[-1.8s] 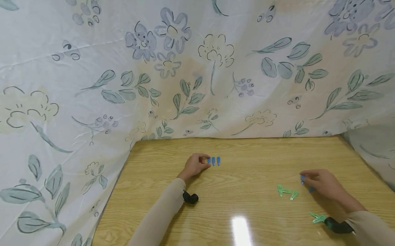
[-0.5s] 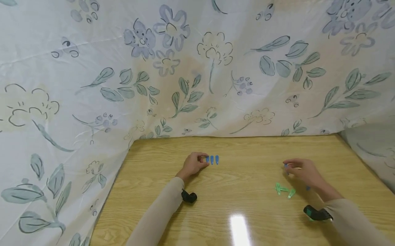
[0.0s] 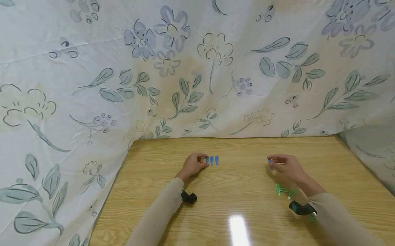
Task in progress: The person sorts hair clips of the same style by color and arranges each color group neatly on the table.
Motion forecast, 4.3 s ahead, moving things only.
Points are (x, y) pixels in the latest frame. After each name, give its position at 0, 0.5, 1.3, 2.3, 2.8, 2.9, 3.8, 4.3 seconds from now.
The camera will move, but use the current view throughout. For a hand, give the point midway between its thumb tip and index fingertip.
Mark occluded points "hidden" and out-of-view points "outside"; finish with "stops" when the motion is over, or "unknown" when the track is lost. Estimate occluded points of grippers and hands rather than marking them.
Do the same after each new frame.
blue hair clip: (271, 163) (256, 161) (236, 161) (222, 159) stops
right hand: (270, 161) (256, 158) (237, 159) (222, 159) stops

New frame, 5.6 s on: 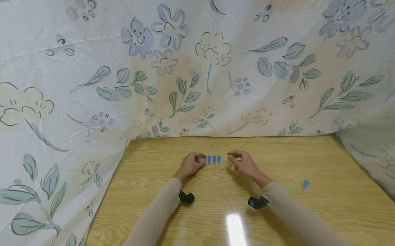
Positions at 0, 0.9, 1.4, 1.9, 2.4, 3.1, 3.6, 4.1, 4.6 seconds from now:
blue hair clip: (305, 184) (305, 184) (305, 184) (305, 184) (305, 184) (305, 184) (306, 185) (303, 184) (298, 180)
right hand: (229, 156) (251, 162) (269, 162) (281, 165) (290, 164) (306, 169) (309, 183) (304, 182) (298, 180)

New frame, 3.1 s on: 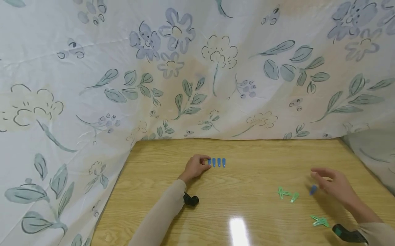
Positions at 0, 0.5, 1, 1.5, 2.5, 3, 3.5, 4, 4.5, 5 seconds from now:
blue hair clip: (314, 189) (313, 189) (310, 188) (305, 184) (282, 170) (263, 165) (249, 165) (237, 163) (229, 162) (227, 162)
right hand: (314, 173) (316, 187) (311, 187) (305, 185) (282, 168) (264, 164) (249, 164) (237, 163) (230, 162) (228, 163)

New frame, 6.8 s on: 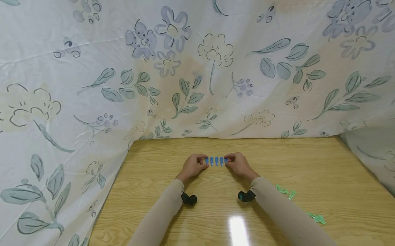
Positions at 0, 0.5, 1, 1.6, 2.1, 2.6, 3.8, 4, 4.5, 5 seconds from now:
left hand: (210, 162) (210, 162) (209, 162) (208, 161) (214, 162) (224, 168) (269, 191) (272, 191) (281, 191) (283, 192)
right hand: (226, 161) (226, 161) (227, 159) (235, 156) (244, 158) (259, 163) (287, 189) (287, 191) stops

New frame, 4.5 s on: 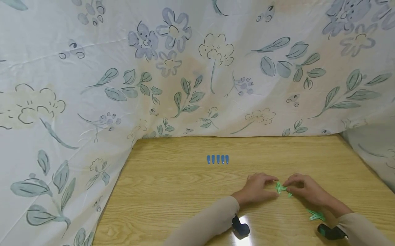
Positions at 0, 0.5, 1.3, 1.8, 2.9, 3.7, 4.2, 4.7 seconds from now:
green hair clip: (279, 187) (279, 187) (278, 186) (279, 187) (252, 177) (225, 173) (211, 170) (208, 170)
left hand: (281, 188) (283, 189) (284, 189) (283, 188) (256, 179) (227, 173) (214, 170) (211, 171)

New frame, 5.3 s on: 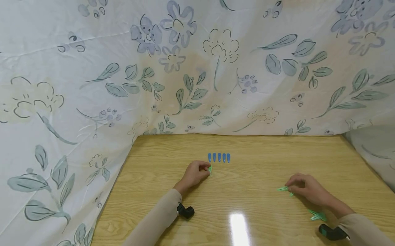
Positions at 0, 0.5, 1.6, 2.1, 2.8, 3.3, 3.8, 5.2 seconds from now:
green hair clip: (283, 189) (283, 188) (294, 174) (290, 172) (277, 165) (259, 168) (238, 172) (214, 169)
right hand: (289, 188) (290, 188) (296, 170) (294, 167) (278, 163) (260, 165) (239, 170) (214, 168)

